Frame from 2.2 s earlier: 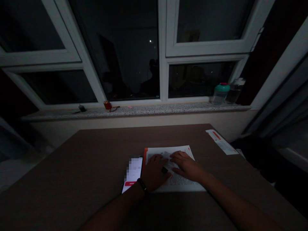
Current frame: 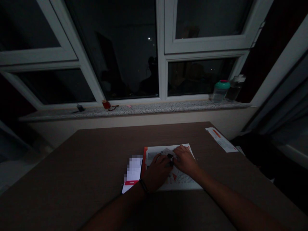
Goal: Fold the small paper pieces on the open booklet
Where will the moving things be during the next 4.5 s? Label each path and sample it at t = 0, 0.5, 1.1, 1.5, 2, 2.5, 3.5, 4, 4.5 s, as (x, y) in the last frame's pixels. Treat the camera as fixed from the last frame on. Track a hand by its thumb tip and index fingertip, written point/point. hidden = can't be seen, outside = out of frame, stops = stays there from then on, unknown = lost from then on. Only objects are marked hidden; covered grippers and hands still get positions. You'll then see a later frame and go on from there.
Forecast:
left hand: (169, 170)/(174, 168) (171, 172)/(174, 169) (175, 178)/(176, 169) (176, 180)/(177, 168) (177, 181)/(178, 169) (175, 177)/(175, 167) (172, 174)/(173, 165) (173, 174)/(174, 161) (174, 177)/(173, 163)
right hand: (175, 157)/(173, 156) (176, 155)/(172, 154) (176, 154)/(173, 152) (176, 154)/(173, 151) (176, 153)/(175, 153) (176, 153)/(174, 151) (175, 159)/(168, 157) (174, 160)/(167, 156) (174, 161)/(166, 155)

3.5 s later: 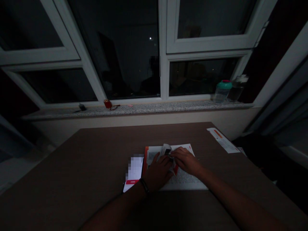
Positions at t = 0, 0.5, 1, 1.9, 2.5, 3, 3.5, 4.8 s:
left hand: (173, 174)/(174, 165) (174, 174)/(175, 161) (175, 177)/(174, 163) (173, 174)/(174, 163) (174, 178)/(173, 164) (175, 179)/(173, 167) (175, 180)/(173, 169) (172, 176)/(171, 169)

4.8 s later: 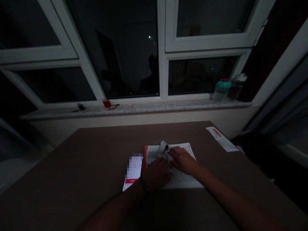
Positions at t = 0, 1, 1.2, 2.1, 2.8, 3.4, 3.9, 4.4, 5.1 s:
small folded printed paper: (166, 154) (166, 154) (166, 155) (168, 158) (168, 157) (168, 158) (168, 159) (167, 156) (168, 162)
left hand: (172, 175)/(170, 168) (170, 172)/(172, 166) (171, 170)/(171, 168) (171, 171)/(171, 169) (171, 172)/(172, 164) (169, 170)/(171, 169) (170, 170)/(171, 169) (171, 172)/(175, 166) (163, 162)/(161, 150)
right hand: (172, 162)/(167, 154) (172, 162)/(167, 155) (173, 163)/(167, 157) (174, 156)/(170, 155) (172, 158)/(170, 155) (172, 158)/(170, 159) (174, 156)/(169, 157) (172, 158)/(170, 157) (175, 164)/(172, 164)

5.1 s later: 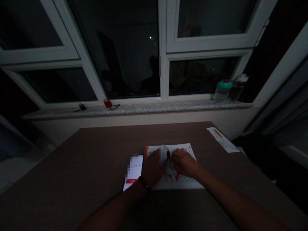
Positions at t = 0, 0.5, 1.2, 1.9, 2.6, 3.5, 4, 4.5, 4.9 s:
small folded printed paper: (168, 162) (168, 164) (167, 167) (167, 167) (165, 167) (165, 167) (166, 163) (168, 158) (170, 157)
left hand: (164, 162)/(162, 150) (163, 162)/(164, 155) (161, 159)/(163, 155) (162, 158)/(163, 152) (157, 160)/(161, 149) (158, 160)/(160, 148) (161, 161)/(160, 147) (164, 167)/(167, 153) (168, 170)/(172, 158)
right hand: (176, 164)/(173, 164) (173, 165)/(171, 165) (171, 169)/(167, 165) (171, 171)/(170, 168) (170, 170)/(170, 170) (170, 170)/(169, 168) (171, 165)/(169, 164) (173, 163)/(171, 162) (174, 161)/(172, 161)

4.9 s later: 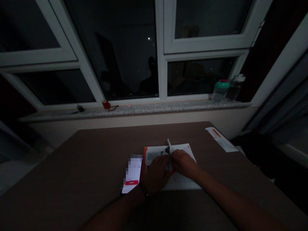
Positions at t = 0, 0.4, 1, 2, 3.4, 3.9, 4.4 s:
left hand: (168, 171)/(171, 159) (171, 172)/(173, 161) (169, 171)/(171, 160) (172, 175)/(173, 161) (173, 181)/(174, 164) (174, 182)/(175, 170) (175, 182)/(176, 174)
right hand: (173, 161)/(171, 161) (173, 162)/(167, 156) stops

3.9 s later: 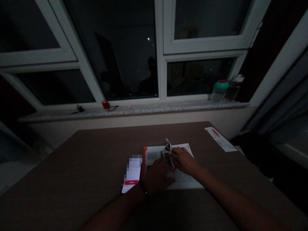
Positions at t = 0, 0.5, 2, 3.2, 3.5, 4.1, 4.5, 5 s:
left hand: (174, 182)/(174, 170) (175, 181)/(175, 174) (173, 179)/(176, 168) (169, 173)/(173, 166) (167, 168)/(171, 162) (164, 166)/(169, 162) (165, 166)/(169, 164) (164, 166)/(168, 161)

